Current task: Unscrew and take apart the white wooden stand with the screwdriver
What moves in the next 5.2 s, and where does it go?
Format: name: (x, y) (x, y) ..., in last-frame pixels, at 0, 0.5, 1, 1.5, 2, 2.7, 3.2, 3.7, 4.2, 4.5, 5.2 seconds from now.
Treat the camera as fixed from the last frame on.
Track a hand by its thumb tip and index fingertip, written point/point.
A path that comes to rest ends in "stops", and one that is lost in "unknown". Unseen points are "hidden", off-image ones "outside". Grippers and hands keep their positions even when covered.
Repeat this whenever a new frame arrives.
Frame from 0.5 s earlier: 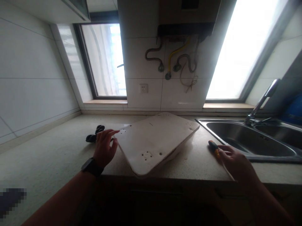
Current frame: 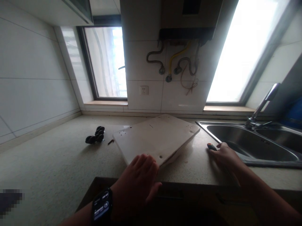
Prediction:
orange and black screwdriver: (215, 151) (199, 144) (164, 129) (156, 129) (152, 129) (153, 129) (148, 129) (152, 128) (151, 129) (150, 129) (152, 130)
dark metal screw: (161, 157) (161, 157) (161, 157) (161, 157) (154, 153) stops
left hand: (156, 183)/(158, 176) (143, 172)/(148, 167) (143, 175)/(145, 158) (153, 144)/(158, 140) (159, 144)/(158, 148) (157, 147)/(160, 141) (159, 146)/(149, 144) (159, 146)/(161, 143) (160, 147)/(153, 149) (160, 147)/(156, 148) (159, 145)/(160, 148)

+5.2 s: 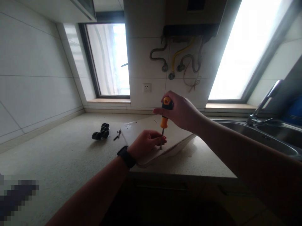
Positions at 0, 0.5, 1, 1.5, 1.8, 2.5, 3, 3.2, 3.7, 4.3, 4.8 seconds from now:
orange and black screwdriver: (164, 122) (163, 123) (163, 123) (162, 121) (164, 122) (162, 122) (165, 122) (165, 121) (168, 117) (191, 127) (206, 153)
left hand: (167, 138)/(167, 142) (164, 141)/(168, 141) (167, 140)/(164, 141) (167, 142)/(168, 138) (167, 142)/(167, 140) (169, 142)/(164, 141) (168, 140)/(167, 141) (169, 139)/(166, 141) (168, 142)/(166, 138) (166, 147)/(162, 147) (165, 147)/(165, 148)
right hand: (153, 112)/(164, 105) (156, 112)/(161, 101) (156, 112)/(153, 100) (159, 111)/(161, 98) (158, 109)/(159, 99) (156, 112)/(155, 99) (158, 109)/(159, 100) (159, 110)/(160, 96) (167, 105)/(164, 91) (196, 114)/(198, 101) (210, 141)/(212, 141)

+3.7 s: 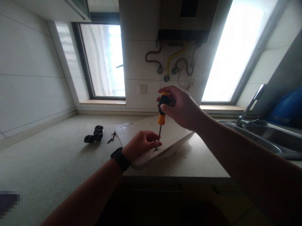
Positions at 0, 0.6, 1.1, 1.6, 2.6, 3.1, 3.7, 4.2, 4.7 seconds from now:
orange and black screwdriver: (162, 119) (184, 128) (199, 154) (196, 156) (192, 160) (193, 160) stops
dark metal screw: (156, 149) hidden hidden (157, 149) (155, 141) (107, 136) (109, 137) hidden hidden
left hand: (162, 144)/(161, 140) (160, 149)/(157, 149) (160, 149)/(159, 150) (159, 151)/(161, 150) (157, 136)/(153, 137) (110, 131)/(109, 133) (110, 133)/(111, 136) (118, 141)/(114, 143) unknown
right hand: (161, 107)/(158, 93) (189, 116)/(191, 103) (202, 142)/(204, 142) unknown

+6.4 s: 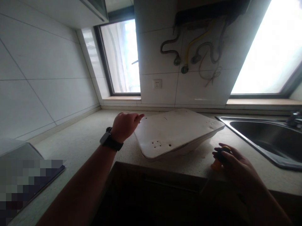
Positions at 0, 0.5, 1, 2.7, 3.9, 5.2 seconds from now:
orange and black screwdriver: (217, 165) (218, 168) (228, 171) (252, 136) (222, 126) (214, 125)
dark metal screw: (213, 128) (213, 128) (213, 128) (213, 128) (213, 128) (225, 165)
left hand: (142, 115)/(140, 121) (175, 158)/(177, 134) (142, 139)/(152, 122) (179, 149)/(186, 147) (174, 151)/(179, 146) (212, 142)/(210, 140)
right hand: (221, 151)/(220, 145) (221, 150)/(220, 145) (227, 153)/(224, 145) (276, 106)/(290, 103) (231, 103)/(244, 100) (215, 107)/(208, 97)

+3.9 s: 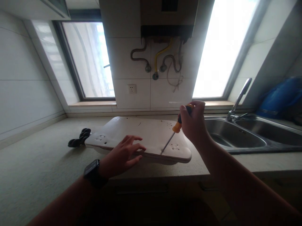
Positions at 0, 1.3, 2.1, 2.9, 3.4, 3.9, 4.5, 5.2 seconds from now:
orange and black screwdriver: (177, 127) (166, 128) (168, 124) (165, 127) (168, 126) stops
left hand: (140, 156)/(145, 150) (169, 143)/(170, 141) (171, 143)/(165, 141) (171, 146)/(163, 146) (173, 147)/(163, 146) (168, 145)/(168, 145) (170, 147)/(164, 144) (171, 147)/(163, 147)
right hand: (181, 108)/(189, 105) (165, 112)/(161, 103) (164, 108)/(162, 101) (159, 111)/(161, 106) (162, 111)/(165, 103) (168, 110)/(165, 101) (161, 113)/(160, 100) (158, 111)/(162, 103)

